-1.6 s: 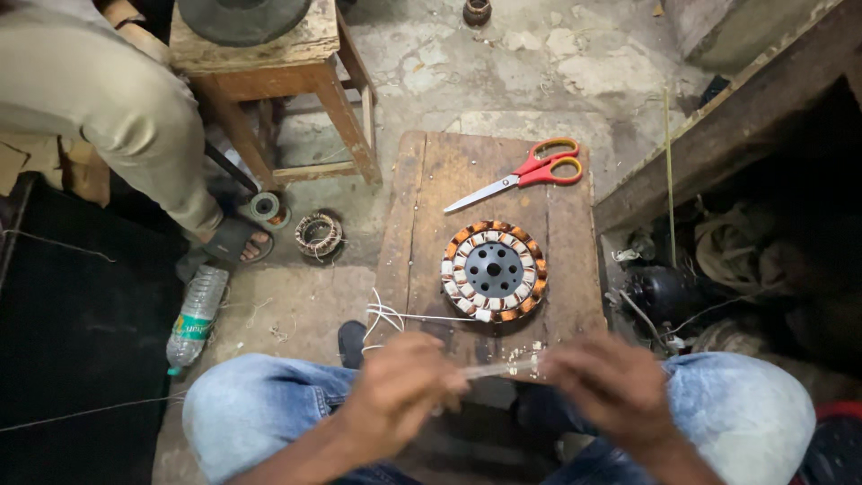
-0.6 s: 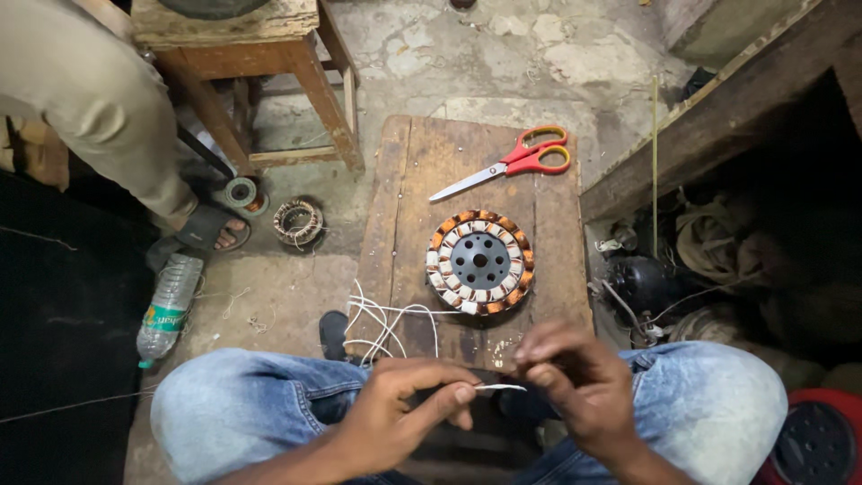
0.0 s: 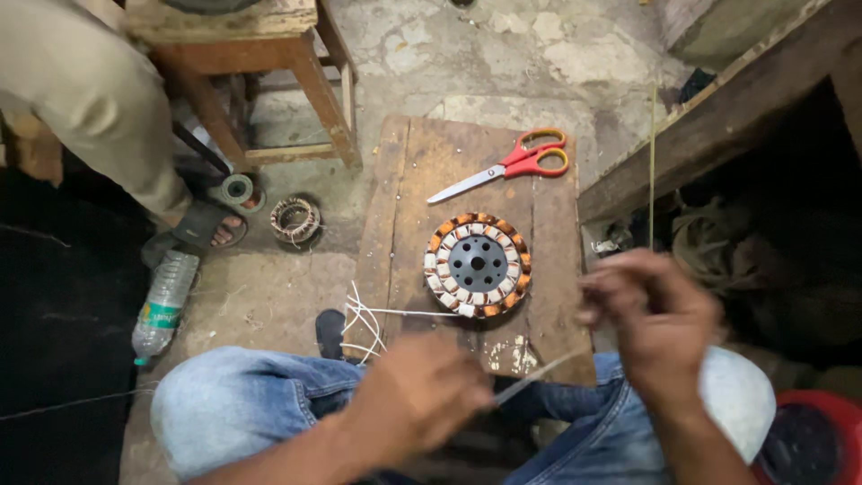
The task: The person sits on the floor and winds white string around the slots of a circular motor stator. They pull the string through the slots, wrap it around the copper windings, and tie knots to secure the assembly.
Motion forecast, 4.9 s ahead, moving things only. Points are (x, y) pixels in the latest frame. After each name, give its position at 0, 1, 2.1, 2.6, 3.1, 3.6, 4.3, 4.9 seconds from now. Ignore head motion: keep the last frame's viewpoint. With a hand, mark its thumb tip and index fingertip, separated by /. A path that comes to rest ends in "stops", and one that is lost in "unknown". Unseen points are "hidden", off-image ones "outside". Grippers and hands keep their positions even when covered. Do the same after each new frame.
white string: (519, 385) (505, 320) (546, 313) (539, 314) (522, 291) (509, 283) (495, 296) (456, 372)
left hand: (487, 400)/(479, 386) (473, 323)/(481, 304) (416, 275)/(418, 266) (429, 285)/(431, 274) (460, 326)/(463, 293) (449, 326)/(464, 294) (458, 343)/(469, 325) (471, 391)/(473, 377)
right hand: (609, 294)/(609, 281) (509, 324)/(517, 307) (528, 311)/(534, 299) (522, 308)/(530, 298) (505, 293)/(505, 283) (501, 288)/(504, 275) (492, 301)/(494, 285) (449, 448)/(439, 437)

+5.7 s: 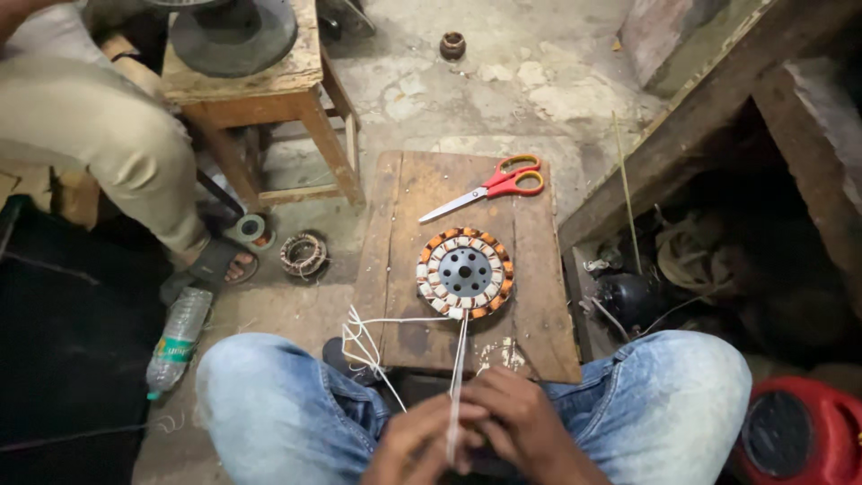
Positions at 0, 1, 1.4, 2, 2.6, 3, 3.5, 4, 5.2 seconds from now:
left hand: (451, 440)/(473, 423) (455, 404)/(463, 404) (453, 415)/(456, 407) (450, 415)/(452, 409) (447, 430)/(444, 419) (450, 438)/(451, 429) (448, 428)/(450, 416) (457, 432)/(460, 422) (443, 430)/(440, 418)
right hand: (471, 415)/(461, 393) (469, 376)/(478, 361) (469, 466)/(460, 451) (469, 439)/(469, 427) (473, 395)/(456, 377) (479, 369)/(491, 352) (457, 431)/(449, 419) (462, 352)/(471, 340) (466, 362)/(479, 350)

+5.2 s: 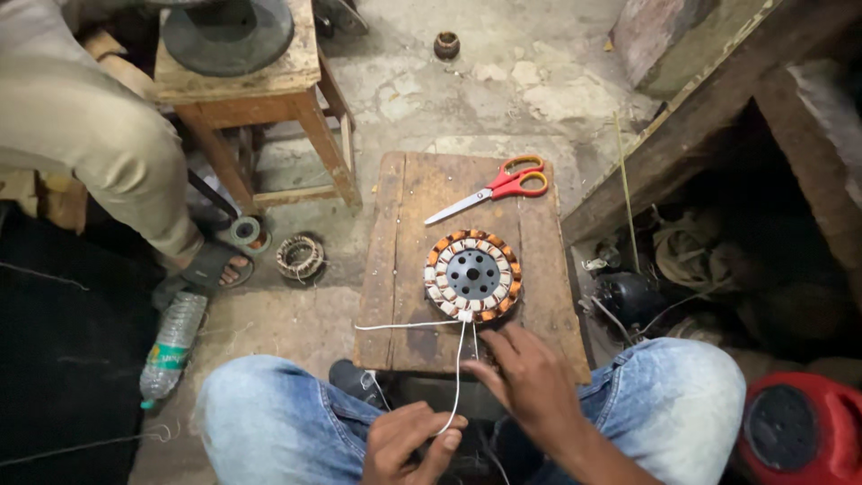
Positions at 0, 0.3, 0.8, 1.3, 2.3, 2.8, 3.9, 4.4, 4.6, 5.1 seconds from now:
white string: (458, 370) (461, 372) (459, 376) (462, 376) (462, 386) (465, 382) (460, 379) (412, 372) (460, 384) (472, 376)
left hand: (456, 431)/(454, 419) (449, 428)/(446, 417) (461, 439)/(459, 426) (467, 445)/(462, 431) (468, 453)/(466, 436) (463, 452)/(460, 434) (462, 452)/(460, 434) (385, 420)/(371, 404) (457, 450)/(454, 437) (465, 413)/(472, 421)
right hand: (477, 363)/(490, 350) (472, 453)/(468, 429) (464, 422)/(465, 406) (475, 363)/(479, 350) (498, 475)/(492, 468) (483, 461)/(478, 444) (475, 400)/(453, 378) (495, 480)/(484, 469) outside/(501, 479) (468, 370)/(469, 345)

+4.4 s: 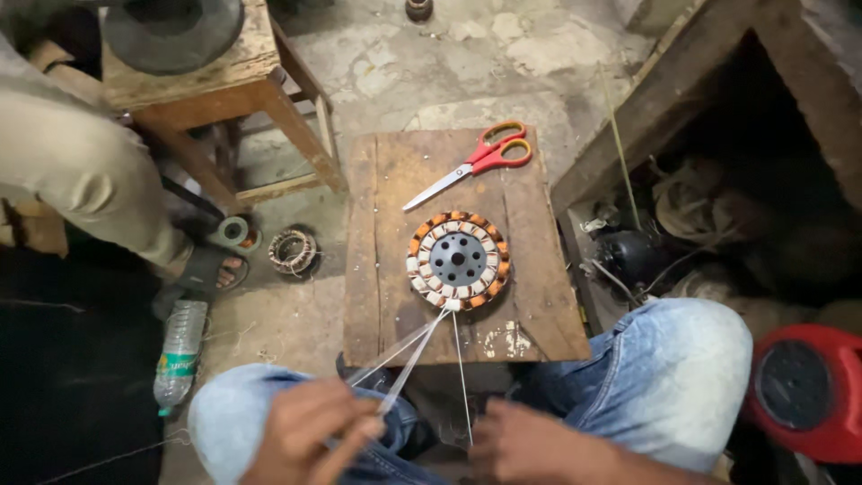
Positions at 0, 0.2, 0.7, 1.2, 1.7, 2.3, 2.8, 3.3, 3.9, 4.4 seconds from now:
white string: (411, 366) (459, 375) (467, 368) (478, 313) (457, 283) (471, 321) (473, 270) (469, 266) (455, 348) (460, 323)
left hand: (382, 421)/(367, 405) (456, 446)/(453, 432) (461, 409)/(469, 414) (502, 237)/(505, 204) (439, 336)/(437, 304) (443, 328)/(441, 296) (446, 329)/(443, 299) (436, 339)/(454, 296) (436, 333)/(453, 296) (439, 328)/(454, 292)
right hand: (505, 465)/(493, 455) (516, 477)/(510, 465) (464, 361)/(463, 337) (473, 352)/(465, 341) (460, 312)/(459, 302) (476, 366)/(464, 357) (467, 288)/(479, 283) (470, 281)/(479, 271) (488, 452)/(481, 448) (455, 349)/(475, 334)

